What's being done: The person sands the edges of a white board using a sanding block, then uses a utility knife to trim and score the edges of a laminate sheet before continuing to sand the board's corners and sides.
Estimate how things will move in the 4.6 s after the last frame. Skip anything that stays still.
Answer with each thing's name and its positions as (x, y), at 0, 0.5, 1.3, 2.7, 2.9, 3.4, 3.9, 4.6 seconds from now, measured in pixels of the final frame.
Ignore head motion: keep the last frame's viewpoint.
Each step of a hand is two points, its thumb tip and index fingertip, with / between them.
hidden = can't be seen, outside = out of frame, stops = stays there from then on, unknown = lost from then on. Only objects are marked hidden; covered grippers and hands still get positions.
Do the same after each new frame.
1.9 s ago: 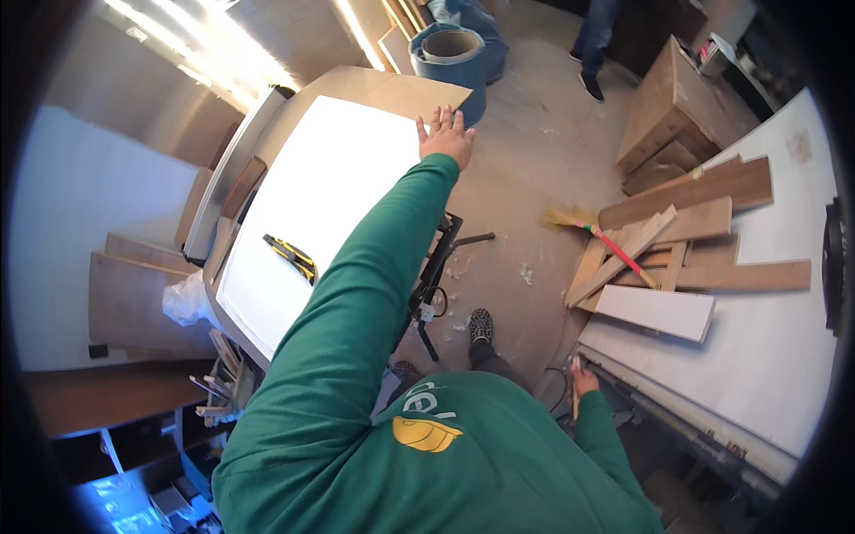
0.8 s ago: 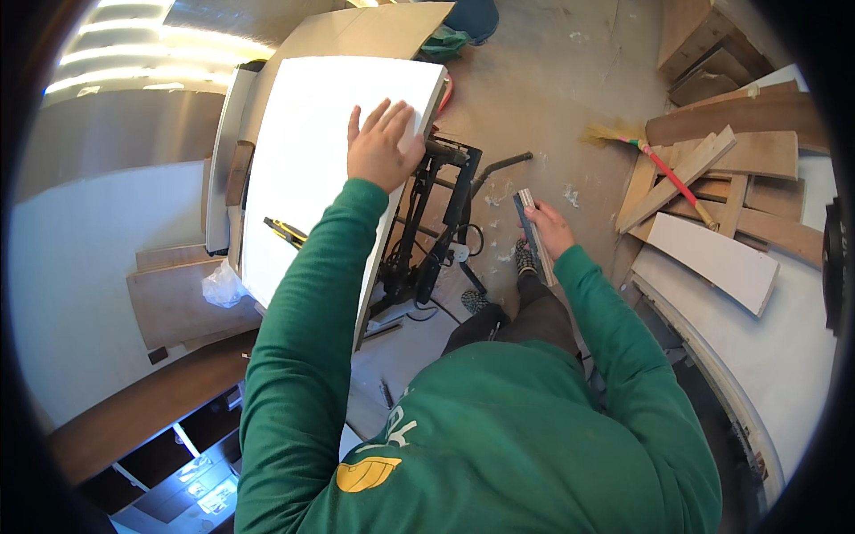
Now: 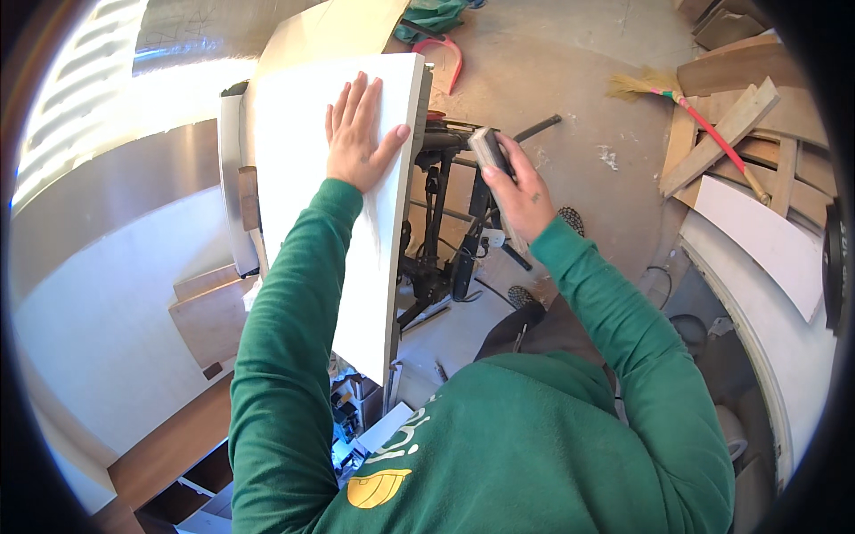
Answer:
dark wooden sanding block: (497, 174) (471, 123) (433, 103) (430, 154) (436, 89) (432, 54) (433, 66) (430, 37)
left hand: (404, 127)/(375, 81) (365, 113)/(348, 90) (363, 117)/(352, 92) (362, 116)/(353, 89) (373, 116)/(363, 89) (385, 118)/(367, 88) unknown
right hand: (486, 166)/(495, 136) (457, 142)/(478, 81) (430, 131)/(430, 66) (411, 183)/(436, 117) (414, 111)/(448, 58) (410, 70)/(443, 23) (410, 88)/(445, 41) (410, 50)/(441, 15)

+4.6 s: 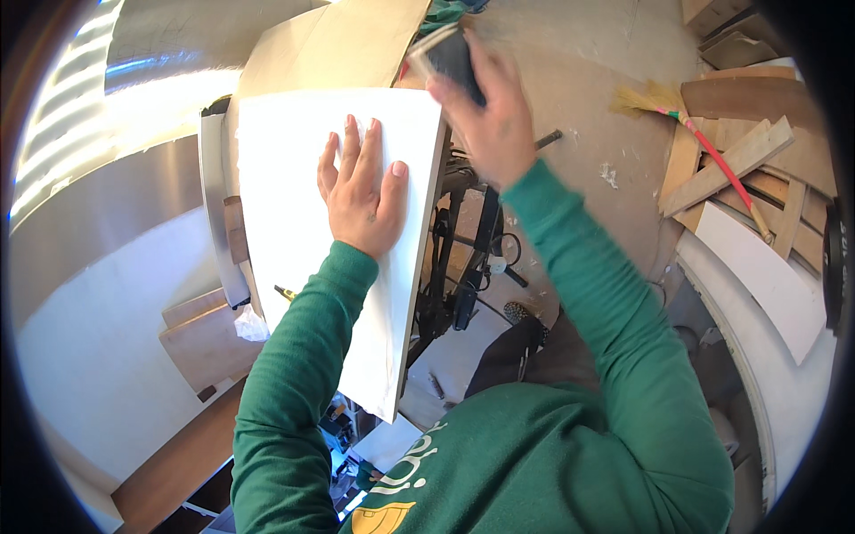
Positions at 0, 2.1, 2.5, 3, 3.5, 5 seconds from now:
dark wooden sanding block: (452, 69) (615, 220) (678, 328) (656, 272) (657, 304) (690, 181)
left hand: (397, 167)/(373, 126) (435, 168)/(428, 116) (461, 65)/(429, 21) (418, 325)/(395, 300) (396, 405)/(400, 402) (403, 399)/(396, 400)
right hand: (429, 87)/(464, 41) (597, 190)/(600, 174) (662, 300)/(670, 291) (628, 250)/(637, 232) (621, 291)/(639, 272) (654, 179)/(660, 163)

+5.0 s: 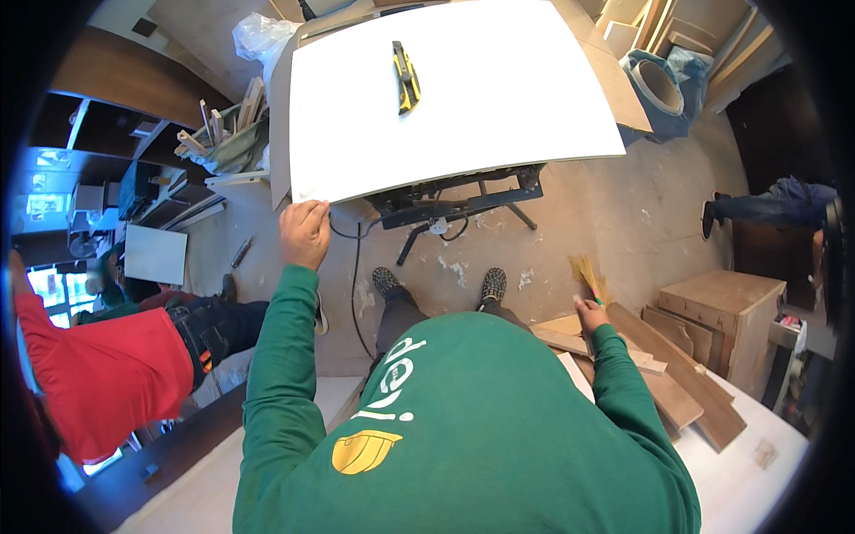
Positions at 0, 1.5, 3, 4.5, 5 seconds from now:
dark wooden sanding block: (585, 324) (603, 324) (614, 206) (403, 203) (307, 227)
left hand: (324, 213)/(323, 206) (544, 196)/(557, 154) (497, 215)/(501, 181) (316, 327)/(313, 315) (316, 331)/(312, 320)
right hand: (572, 300)/(578, 301) (596, 323)/(595, 324) (610, 196)/(628, 178) (397, 219)/(429, 179) (314, 255)/(316, 208)

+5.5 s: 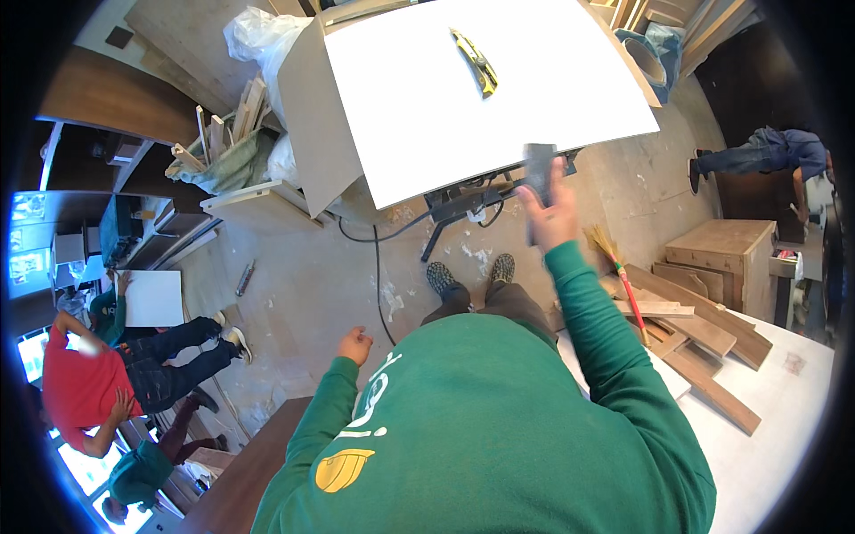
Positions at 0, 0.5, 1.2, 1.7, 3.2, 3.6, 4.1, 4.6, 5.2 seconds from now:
dark wooden sanding block: (538, 184) (571, 180) (579, 346) (609, 294) (631, 211) (640, 227) (635, 225) (638, 232) (645, 235)
left hand: (369, 338)/(362, 327) (378, 301)/(372, 282) (450, 190)/(486, 165) (544, 161)/(575, 142) (465, 217)/(443, 180) (416, 224)/(371, 204) (560, 194)/(555, 149) (501, 87)/(495, 61) (480, 63)/(458, 69)
right hand: (510, 196)/(549, 159) (562, 185)/(592, 162) (571, 345)/(590, 332) (602, 289)/(615, 277) (625, 210)/(628, 196) (634, 226)/(638, 215) (629, 224)/(633, 213) (632, 230)/(636, 220) (637, 237)/(641, 228)

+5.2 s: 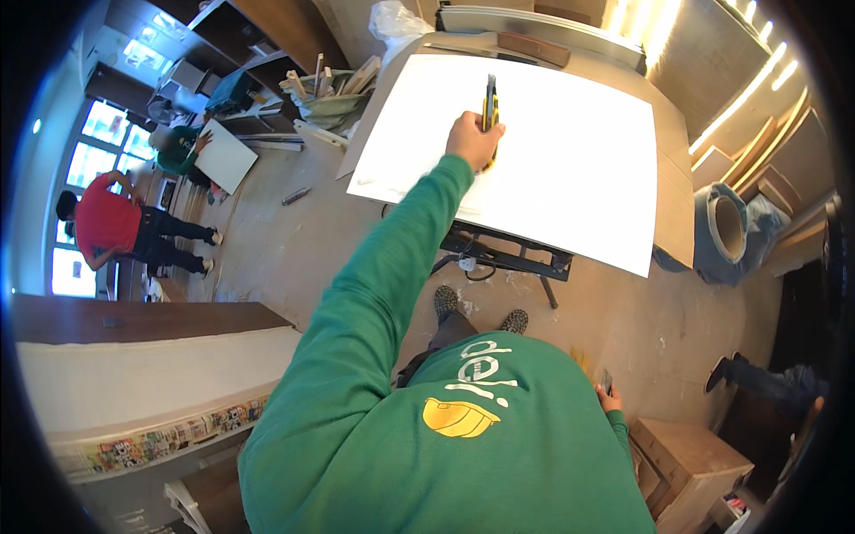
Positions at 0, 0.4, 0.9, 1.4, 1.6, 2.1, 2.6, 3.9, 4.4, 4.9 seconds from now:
dark wooden sanding block: (607, 387) (606, 362) (604, 358) (607, 367) (606, 365) (604, 372) (607, 384) (679, 206) (570, 70) (580, 63)
yellow and black utility knife: (490, 117) (362, 232) (341, 232) (344, 220) (346, 222) (440, 241) (580, 300) (363, 320) (372, 355) (308, 263)
left hand: (489, 128)/(475, 127) (366, 219)/(361, 208) (350, 219)/(335, 198) (352, 219)/(337, 193) (356, 222)/(341, 194) (446, 249)/(442, 213) (574, 314)/(600, 294) (374, 326)/(364, 307) (380, 355)/(368, 338) (315, 262)/(306, 250)
right hand: (594, 383)/(609, 379) (599, 362)/(614, 355) (596, 357)/(612, 349) (598, 364)/(614, 358) (598, 361)/(614, 353) (598, 366)/(613, 360) (601, 377)/(617, 372) (688, 208)/(679, 198) (586, 62)/(583, 66) (590, 60)/(592, 66)

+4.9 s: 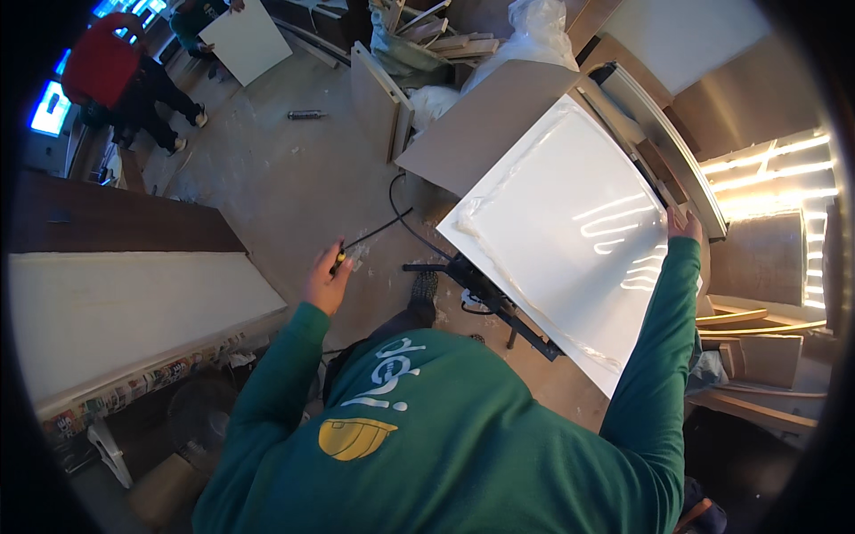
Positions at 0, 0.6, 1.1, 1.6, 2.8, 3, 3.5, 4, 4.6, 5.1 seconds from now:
yellow and black utility knife: (338, 263) (552, 241) (624, 355) (586, 419) (521, 378) (534, 399) hidden hidden hidden hidden
white laminated board: (574, 234) (574, 234) (590, 241) (570, 249) (581, 249) stops
left hand: (346, 264)/(337, 241) (558, 241)/(568, 214) (485, 218)/(482, 180) (452, 199)/(460, 177) (451, 208)/(458, 186) (445, 218)/(445, 203) (452, 222)/(464, 237) (464, 224)/(470, 241) (443, 230)/(446, 233) (468, 240)/(480, 209)
right hand: (682, 209)/(677, 209) (505, 301)/(523, 256) (624, 349)/(628, 335) (606, 408)/(616, 408) (514, 373)/(536, 353) (520, 400)/(537, 385) (540, 438)/(543, 432) (571, 437)/(574, 431) (576, 440)/(579, 434) (555, 430)/(558, 424)

